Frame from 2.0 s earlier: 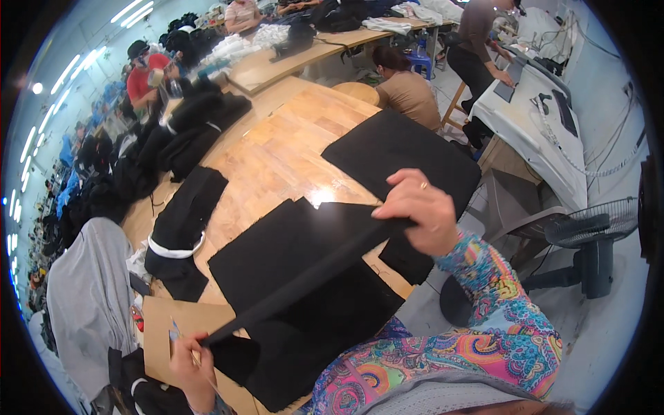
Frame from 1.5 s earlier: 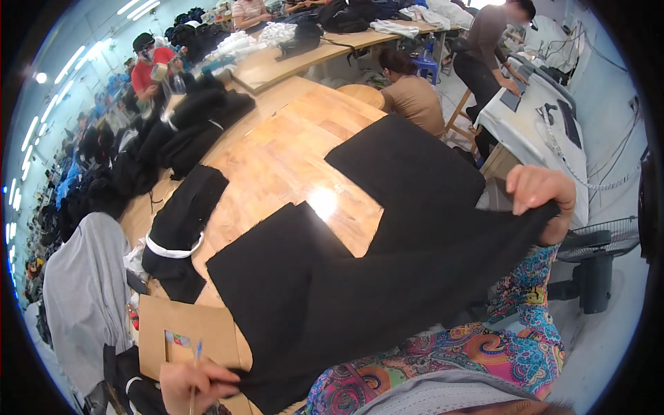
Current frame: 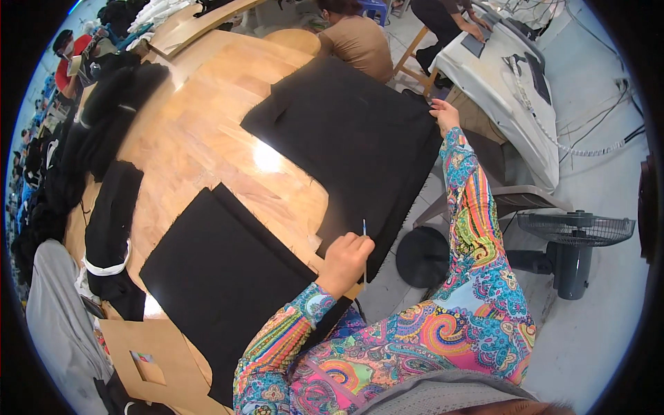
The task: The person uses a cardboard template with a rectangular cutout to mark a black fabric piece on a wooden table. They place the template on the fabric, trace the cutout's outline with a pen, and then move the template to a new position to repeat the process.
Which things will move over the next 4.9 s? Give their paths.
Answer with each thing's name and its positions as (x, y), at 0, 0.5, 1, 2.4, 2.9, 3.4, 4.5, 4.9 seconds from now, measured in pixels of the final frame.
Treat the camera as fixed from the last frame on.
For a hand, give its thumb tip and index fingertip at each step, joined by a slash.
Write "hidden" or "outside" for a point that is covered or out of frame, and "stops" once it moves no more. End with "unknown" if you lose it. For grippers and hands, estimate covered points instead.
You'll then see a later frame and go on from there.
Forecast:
black fabric piece: (363, 145) (338, 141) (350, 127) (343, 151) (358, 149) (358, 144) (340, 163) (340, 163)
thin pen with blue tip: (365, 247) (372, 248) (230, 346) (225, 367) (369, 256) (354, 265) (195, 406) (168, 402)
left hand: (363, 249)/(365, 248) (378, 263)/(378, 262) (236, 333)/(234, 336) (244, 353)/(243, 358) (364, 270)/(364, 268) (355, 269)/(355, 268) (199, 395)/(189, 400) (168, 385)/(165, 396)
right hand: (426, 112)/(427, 99) (393, 100)/(393, 92) (271, 132)/(273, 114) (312, 118)/(312, 106) (389, 156)/(395, 141) (400, 153)/(412, 141) (284, 319)/(268, 293) (235, 336)/(213, 303)

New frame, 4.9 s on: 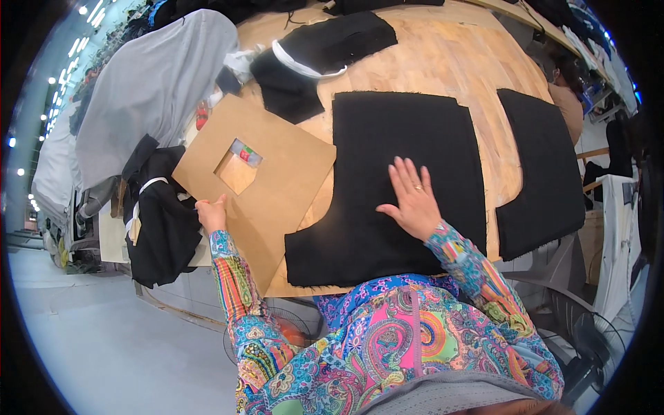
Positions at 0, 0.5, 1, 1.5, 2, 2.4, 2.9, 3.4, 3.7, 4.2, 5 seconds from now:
cardboard template with cutout: (252, 185) (241, 172) (231, 118) (404, 192) (405, 192) (409, 189) (414, 187) (416, 188) (414, 187) (412, 188) (410, 190)
thin pen with blue tip: (204, 207) (168, 199) (111, 186) (295, 165) (310, 165) (316, 152) (418, 111) (426, 109) (425, 113) (421, 105) (421, 106)
left hand: (225, 195)/(208, 201) (183, 191)/(178, 195) (128, 172)/(123, 173) (310, 159)/(301, 154) (322, 158)/(315, 152) (326, 148)/(319, 137) (425, 104)/(426, 100) (433, 106)/(432, 100) (433, 105)/(432, 100) stops
right hand: (381, 210)/(395, 170) (352, 211)/(359, 177) (433, 205)/(444, 171) (448, 273)/(457, 258) (422, 272)/(426, 251) (425, 270)/(430, 251) (427, 269)/(431, 253) (426, 273)/(431, 254) (427, 271)/(433, 256) stops

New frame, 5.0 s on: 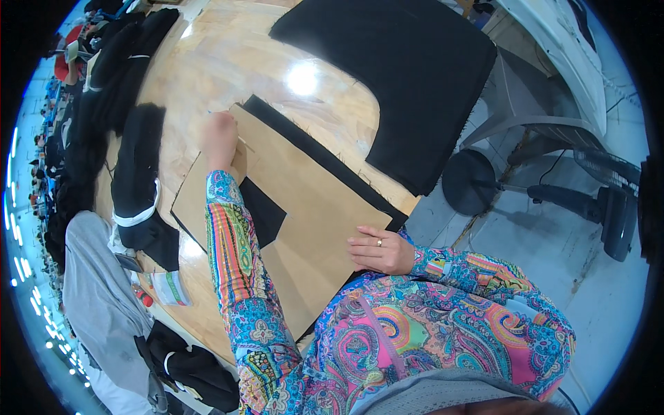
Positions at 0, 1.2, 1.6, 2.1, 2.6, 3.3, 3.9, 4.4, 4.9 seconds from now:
cardboard template with cutout: (279, 225) (282, 216) (287, 212) (281, 215) stops
thin pen with blue tip: (230, 132) (235, 126) (238, 125) (204, 158) (236, 194) (237, 186) (237, 185) (209, 229) (212, 227)
left hand: (233, 122)/(229, 117) (239, 120)/(235, 116) (240, 118)/(238, 114) (211, 147)/(213, 142) (243, 180)/(243, 177) (243, 177)/(243, 175) (242, 176)/(242, 175) (217, 216)/(217, 215) (220, 215)/(220, 214)
right hand: (358, 266)/(354, 256) (360, 262)/(351, 251) (303, 185)/(286, 170) (327, 190)/(272, 158) (330, 192)/(263, 165) unknown

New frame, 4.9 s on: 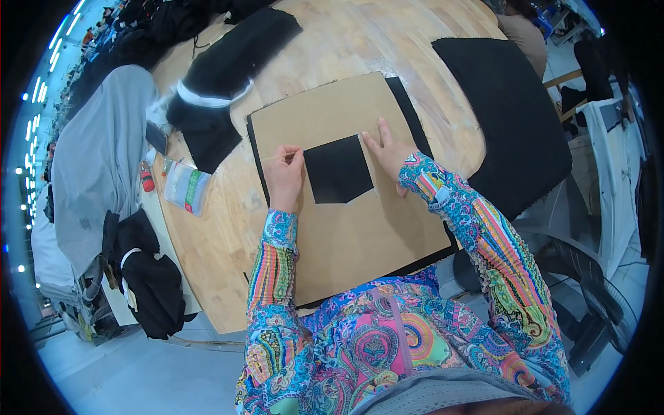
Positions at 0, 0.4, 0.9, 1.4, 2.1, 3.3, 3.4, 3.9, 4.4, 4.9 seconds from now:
thin pen with blue tip: (283, 156) (283, 156) (285, 156) (282, 155) (282, 172) (314, 209) (319, 209) (321, 207) (291, 207) (345, 199)
left hand: (300, 150)/(297, 150) (297, 151)/(295, 151) (299, 151)/(296, 150) (296, 151)/(293, 150) (299, 167)/(296, 168) (331, 204)/(330, 203) (336, 204)/(335, 203) (337, 204)/(336, 204) (309, 203)/(307, 204) (354, 196)/(354, 194)

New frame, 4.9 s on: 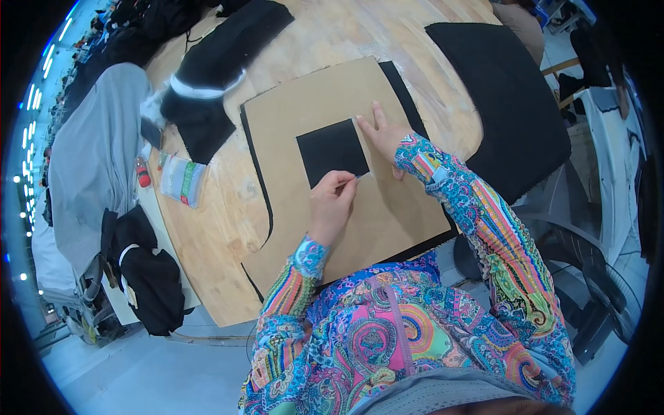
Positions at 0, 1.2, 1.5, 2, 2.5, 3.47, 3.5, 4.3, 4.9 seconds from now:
thin pen with blue tip: (340, 185) (324, 196) (320, 199) (326, 150) (335, 128) (354, 193) (355, 192) (329, 119) (354, 162)
left hand: (349, 181)/(349, 179) (338, 191)/(337, 189) (334, 193)/(333, 192) (340, 144)/(339, 144) (345, 122)/(342, 122) (364, 179)/(363, 177) (363, 178)/(362, 175) (344, 119)/(339, 119) (361, 155)/(357, 154)

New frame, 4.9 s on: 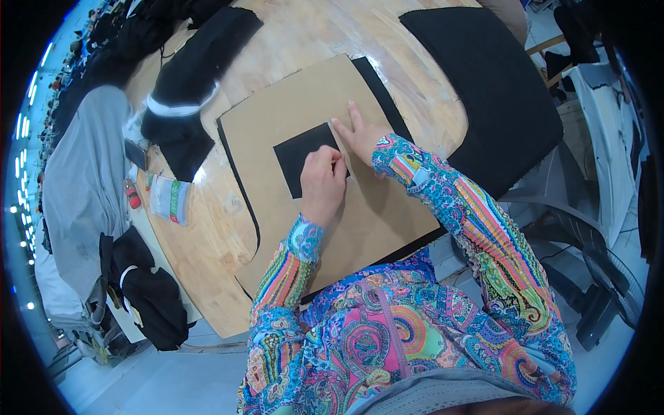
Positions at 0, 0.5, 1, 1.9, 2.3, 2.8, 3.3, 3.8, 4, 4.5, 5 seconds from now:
cardboard template with cutout: (325, 178) (325, 178) (325, 178) (325, 178) (330, 179) (327, 180) (273, 198) (185, 179) (147, 198) (180, 219) (180, 219)
thin pen with blue tip: (334, 166) (298, 144) (305, 125) (253, 213) (273, 211) (276, 209) (249, 210) (149, 265) (133, 271) (218, 245) (412, 222)
left hand: (341, 158)/(337, 158) (319, 140)/(314, 142) (321, 120)/(316, 123) (270, 194)/(269, 191) (281, 202)/(266, 193) (283, 200)/(268, 191) (259, 202)/(250, 199) (150, 251)/(153, 257) (131, 261)/(135, 264) (229, 243)/(229, 230) (412, 238)/(413, 233)
right hand: (387, 168)/(336, 122) (390, 172)/(336, 122) (389, 171)/(337, 123) (391, 173)/(360, 122) (389, 171)/(398, 129) (385, 163)/(384, 127) (339, 262)/(293, 243) (397, 211)/(388, 178) (388, 243)/(383, 219) (394, 230)/(391, 213) (462, 211)/(475, 201)

